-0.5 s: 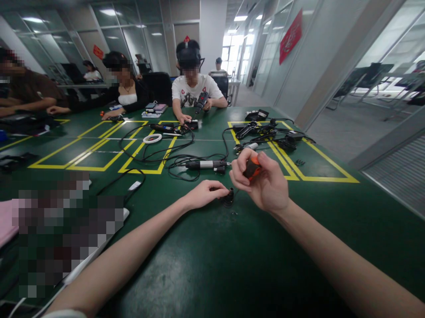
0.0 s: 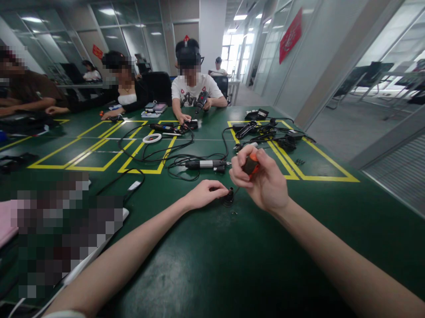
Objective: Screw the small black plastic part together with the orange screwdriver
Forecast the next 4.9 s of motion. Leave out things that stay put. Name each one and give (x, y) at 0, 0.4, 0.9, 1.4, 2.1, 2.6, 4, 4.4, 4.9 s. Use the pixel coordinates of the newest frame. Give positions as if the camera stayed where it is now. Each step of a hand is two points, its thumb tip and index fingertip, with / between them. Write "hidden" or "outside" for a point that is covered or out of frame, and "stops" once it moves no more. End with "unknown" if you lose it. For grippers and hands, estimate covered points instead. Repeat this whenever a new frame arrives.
orange and black screwdriver: (250, 168) (248, 168) (251, 170) (255, 167) (256, 167) (254, 166) (249, 184) (247, 176) (254, 172)
small black plastic part: (228, 195) (228, 195) (228, 194) (225, 195) (225, 196) (225, 196) (228, 205) (227, 201) (227, 198)
left hand: (229, 191)/(228, 198) (229, 192)/(230, 197) (228, 192)/(228, 198) (230, 207)/(229, 197) (231, 210)/(229, 197) (233, 211)/(228, 198) (233, 217)/(229, 205) (232, 214)/(229, 202) (230, 208)/(231, 198)
right hand: (255, 148)/(245, 166) (254, 150)/(242, 167) (260, 149)/(247, 170) (268, 137)/(251, 175) (269, 141)/(251, 172) (263, 138)/(249, 176) (226, 194)/(238, 198) (233, 191)/(235, 200) (235, 184)/(232, 194)

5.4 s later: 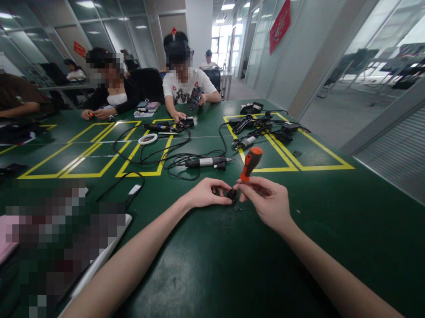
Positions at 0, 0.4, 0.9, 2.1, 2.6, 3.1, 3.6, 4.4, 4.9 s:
orange and black screwdriver: (248, 167) (256, 171) (250, 166) (257, 172) (251, 168) (257, 168) (251, 168) stops
right hand: (236, 185)/(236, 186) (236, 183)/(240, 188) (238, 183)/(238, 182) (236, 183)/(242, 185) (238, 185)/(241, 183) (241, 181)/(244, 181) (239, 183)/(241, 181) (239, 183)/(237, 184) (240, 181)/(237, 182)

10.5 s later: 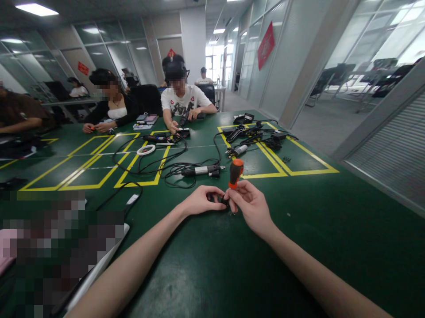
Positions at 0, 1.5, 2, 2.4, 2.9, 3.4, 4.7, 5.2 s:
left hand: (226, 209)/(226, 202) (220, 202)/(226, 199) (224, 193)/(224, 201) stops

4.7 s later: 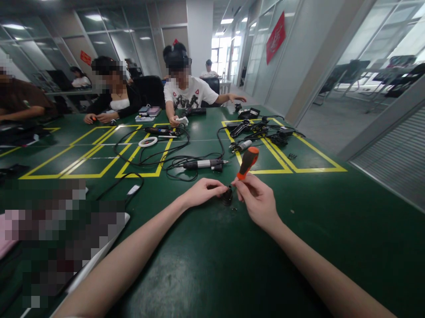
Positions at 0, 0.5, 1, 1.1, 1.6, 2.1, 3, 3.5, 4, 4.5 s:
orange and black screwdriver: (246, 166) (241, 165) (249, 173) (248, 172) (243, 167) (249, 172) (254, 166) (246, 169) (239, 173) (245, 176)
right hand: (234, 181)/(233, 191) (233, 184)/(229, 185) (229, 186)/(235, 189) (230, 185)/(234, 191) (233, 185)/(231, 184) (233, 183)/(238, 190) (237, 178)/(245, 183) (233, 183)/(236, 186) (230, 186)/(233, 189) (232, 188)/(236, 192)

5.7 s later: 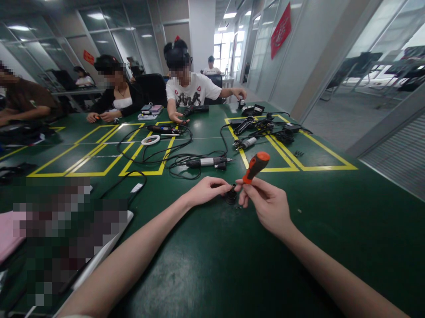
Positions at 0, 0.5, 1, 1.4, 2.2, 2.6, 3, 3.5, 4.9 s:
orange and black screwdriver: (253, 170) (249, 169) (254, 169) (257, 165) (270, 162) (247, 168) (242, 183) stops
small black plastic part: (232, 194) (232, 195) (232, 196) (232, 195) (230, 194) (229, 193) (230, 190) (219, 200) (240, 192)
left hand: (234, 188)/(232, 194) (234, 190)/(232, 195) (234, 190)/(231, 195) (233, 190)/(232, 195) (234, 208)/(235, 194) (235, 206)/(233, 195) (230, 200)/(223, 198) (230, 196)/(212, 199) (207, 149)/(206, 164)
right hand: (242, 184)/(235, 187) (241, 183)/(237, 186) (241, 184)/(238, 186) (245, 180)/(237, 187) (254, 176)/(247, 181) (246, 177)/(248, 186) (247, 190)/(250, 195) (243, 187)/(249, 196) (243, 183)/(245, 187)

